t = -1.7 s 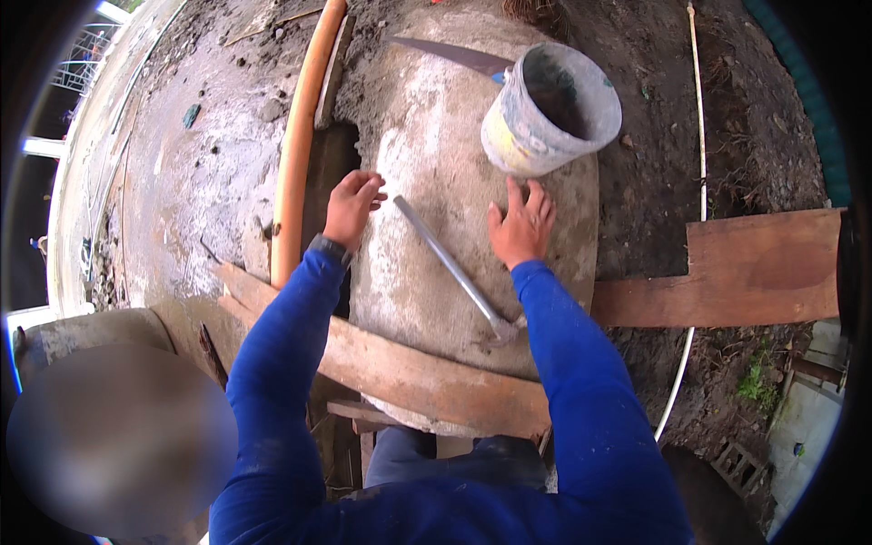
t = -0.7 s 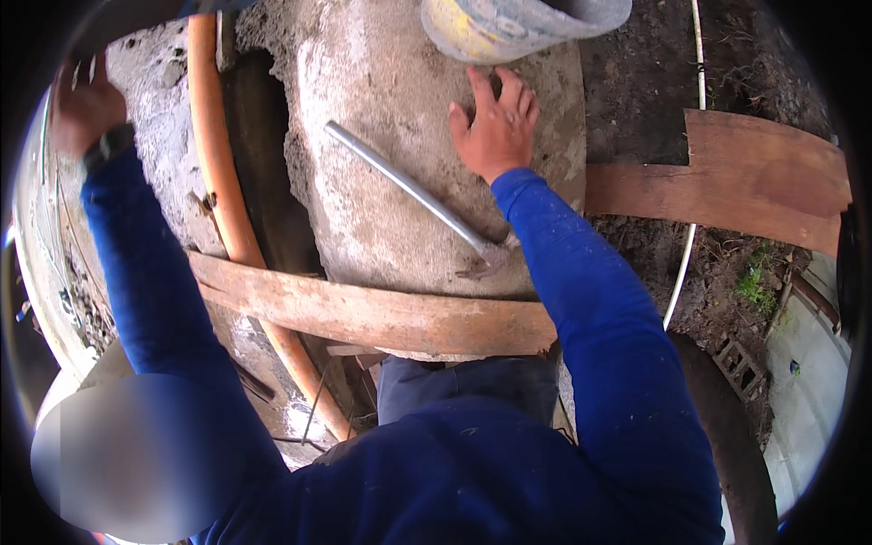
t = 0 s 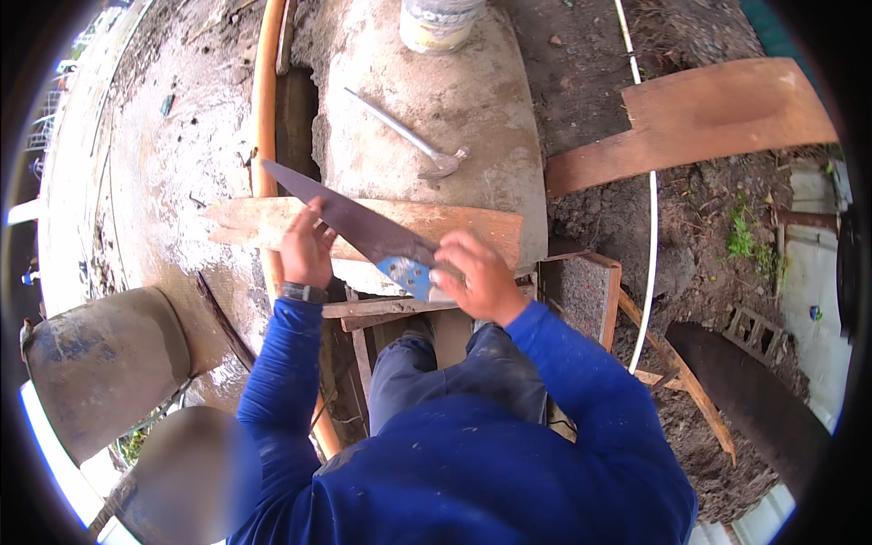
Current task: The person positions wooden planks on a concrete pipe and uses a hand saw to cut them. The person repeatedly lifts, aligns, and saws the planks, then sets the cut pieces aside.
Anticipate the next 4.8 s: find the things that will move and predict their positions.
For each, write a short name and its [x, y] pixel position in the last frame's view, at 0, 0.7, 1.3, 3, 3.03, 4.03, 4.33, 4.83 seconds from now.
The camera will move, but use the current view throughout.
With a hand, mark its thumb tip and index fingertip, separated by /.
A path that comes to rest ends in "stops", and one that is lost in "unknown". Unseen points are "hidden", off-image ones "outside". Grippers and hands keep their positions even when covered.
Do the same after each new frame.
hand saw with blue handle: [371, 236] [467, 291] [582, 336] [594, 364] [597, 365] [609, 351] [617, 306] [615, 289]
thin wooden plank with a split end: [381, 226] [381, 226] [387, 237] [453, 250] [457, 250] [479, 229] stops
left hand: [314, 208]/[321, 198] [407, 209]/[415, 199] [383, 223]/[381, 201] [492, 251]/[505, 239] [498, 254]/[511, 242] [538, 234]/[537, 229] [541, 240]/[542, 230] [547, 237]/[546, 231]
right hand: [437, 271]/[443, 253] [496, 366]/[511, 338] [565, 406]/[583, 386] [559, 407]/[580, 387] [561, 409]/[582, 389] [580, 418]/[602, 389] [589, 358]/[606, 329] [597, 335]/[609, 308]

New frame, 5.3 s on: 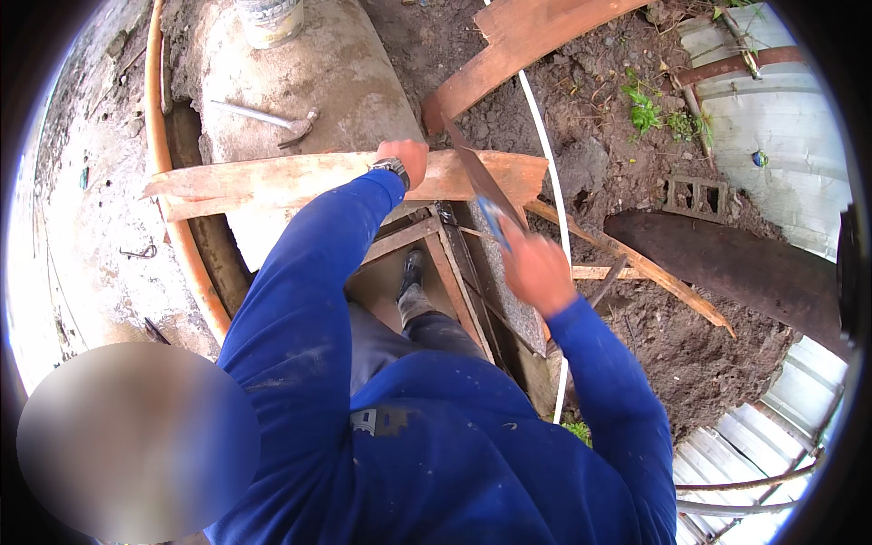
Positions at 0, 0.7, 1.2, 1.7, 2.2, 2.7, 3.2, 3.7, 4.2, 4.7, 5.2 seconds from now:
hand saw with blue handle: [481, 184] [483, 189] [471, 165] [459, 146] [468, 137] [553, 213] [542, 201] [526, 170] [540, 190] [581, 223] [554, 203]
thin wooden plank with a split end: [343, 177] [345, 144] [348, 148] [351, 150] [355, 153] [353, 154] [355, 153] [356, 157] stops
left hand: [415, 162]/[418, 158] [412, 138]/[415, 134] [417, 143]/[422, 138] [422, 149]/[428, 145] [426, 150]/[431, 147] [420, 155]/[428, 148] [420, 151]/[428, 145] [422, 161]/[428, 151] stops
right hand: [508, 251]/[508, 219] [507, 275]/[514, 237] [499, 233]/[504, 201] [481, 197]/[484, 170] [490, 182]/[496, 164] [589, 275]/[581, 264] [583, 246]/[575, 252] [562, 205]/[555, 207] [578, 235]/[570, 236] [624, 282]/[613, 282] [596, 252]/[587, 255]

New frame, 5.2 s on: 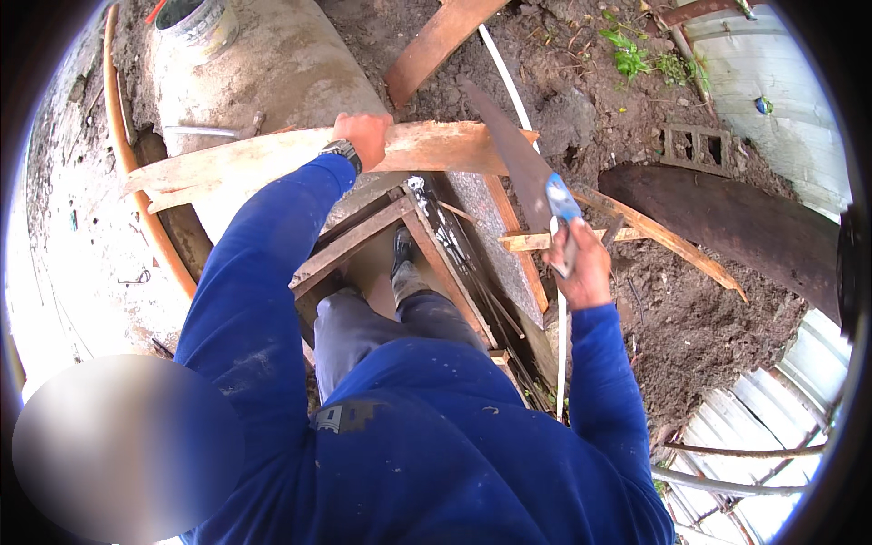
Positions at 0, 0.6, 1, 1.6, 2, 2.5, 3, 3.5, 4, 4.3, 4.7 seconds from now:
hand saw with blue handle: [526, 170] [535, 138] [515, 195] [446, 159] [480, 184] [479, 157] [447, 137] [612, 236] [449, 124] [516, 177] [547, 199]
left hand: [380, 144]/[385, 131] [377, 145]/[383, 133] [381, 143]/[382, 130] [379, 144]/[384, 131] [396, 161]/[405, 152] [380, 128]/[387, 113] [386, 136]/[392, 124] [377, 115]/[382, 106] [390, 136]/[392, 121] [385, 129]/[391, 118] [385, 142]/[386, 131]
right hand: [579, 223]/[569, 227] [580, 182]/[570, 182] [559, 253]/[551, 257] [492, 228]/[488, 196] [516, 249]/[517, 215] [533, 240]/[523, 203] [490, 204]/[485, 168] [636, 296]/[639, 263] [486, 186]/[484, 153] [570, 254]/[559, 218] [594, 271]/[596, 238]

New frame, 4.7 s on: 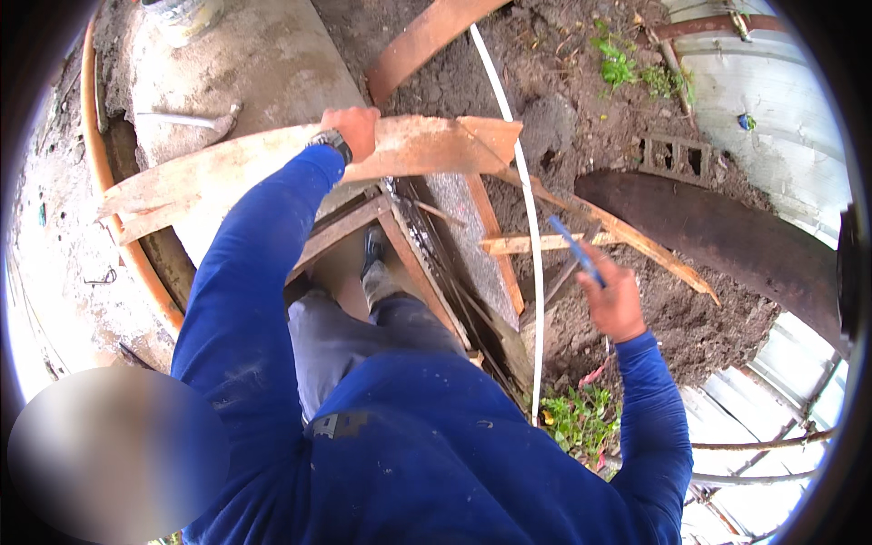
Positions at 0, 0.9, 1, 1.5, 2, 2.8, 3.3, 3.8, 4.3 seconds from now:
hand saw with blue handle: [537, 204] [503, 188] [521, 197] [458, 150] [623, 225] [429, 125] [487, 191] [415, 115] [532, 200]
left hand: [366, 139]/[368, 128] [381, 141]/[386, 135] [388, 147]/[396, 141] [385, 146]/[392, 137] [368, 116]/[371, 108] [369, 138]/[373, 134] [376, 139]/[374, 125] [376, 143]/[369, 132] [380, 139]/[377, 126]
right hand: [582, 277]/[584, 245] [557, 267]/[549, 230] [578, 277]/[576, 239] [506, 214]/[500, 180] [630, 283]/[640, 252] [473, 193]/[472, 159] [546, 274]/[540, 242] [455, 173]/[451, 139] [591, 284]/[577, 249]

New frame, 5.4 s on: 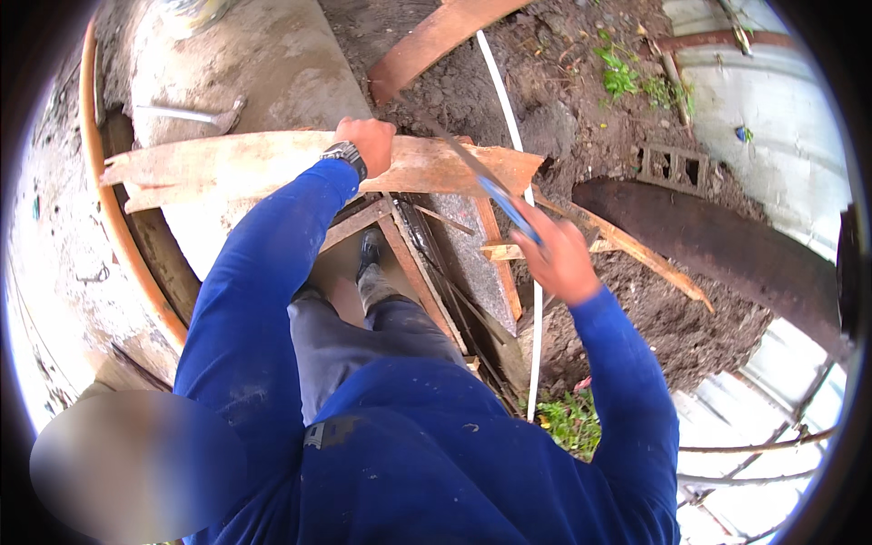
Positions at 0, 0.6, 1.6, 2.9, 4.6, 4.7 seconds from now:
hand saw with blue handle: [481, 170] [555, 216] [678, 119] [204, 73] [167, 65] [167, 65]
thin wooden plank with a split end: [313, 155] [317, 158] [266, 129] hidden [124, 386] [140, 378]
left hand: [383, 154]/[381, 141] [386, 158]/[383, 144] [260, 125]/[245, 92] unknown
right hand: [523, 237]/[519, 202] [595, 296]/[593, 261] [638, 205]/[648, 180] [248, 105]/[235, 85] [286, 84]/outside [292, 76]/outside

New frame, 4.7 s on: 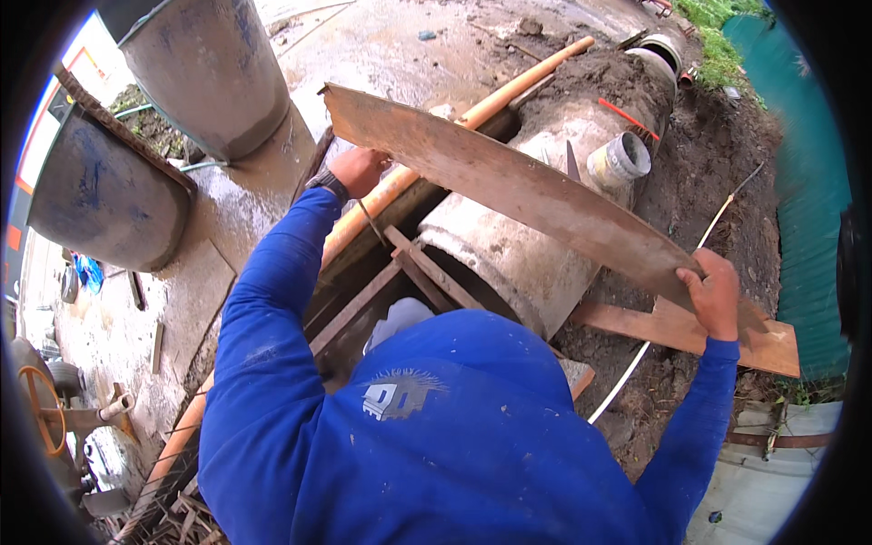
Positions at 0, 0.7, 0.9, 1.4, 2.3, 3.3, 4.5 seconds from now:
thin wooden plank with a split end: [529, 195] [600, 222] [582, 215] [543, 175] [520, 152] [519, 137] [491, 152]
left hand: [387, 154]/[387, 155] [359, 277]/[364, 267] [368, 295]/[369, 285] [362, 295]/[363, 291] [441, 165]/[450, 142] [441, 168]/[436, 155] [433, 142]/[435, 134]
right hand: [682, 270]/[697, 262] [697, 233]/[705, 214] [655, 204]/[663, 188] [543, 152]/[547, 138] [452, 143]/[458, 149] [487, 153]/[488, 173] [493, 172]/[491, 182]

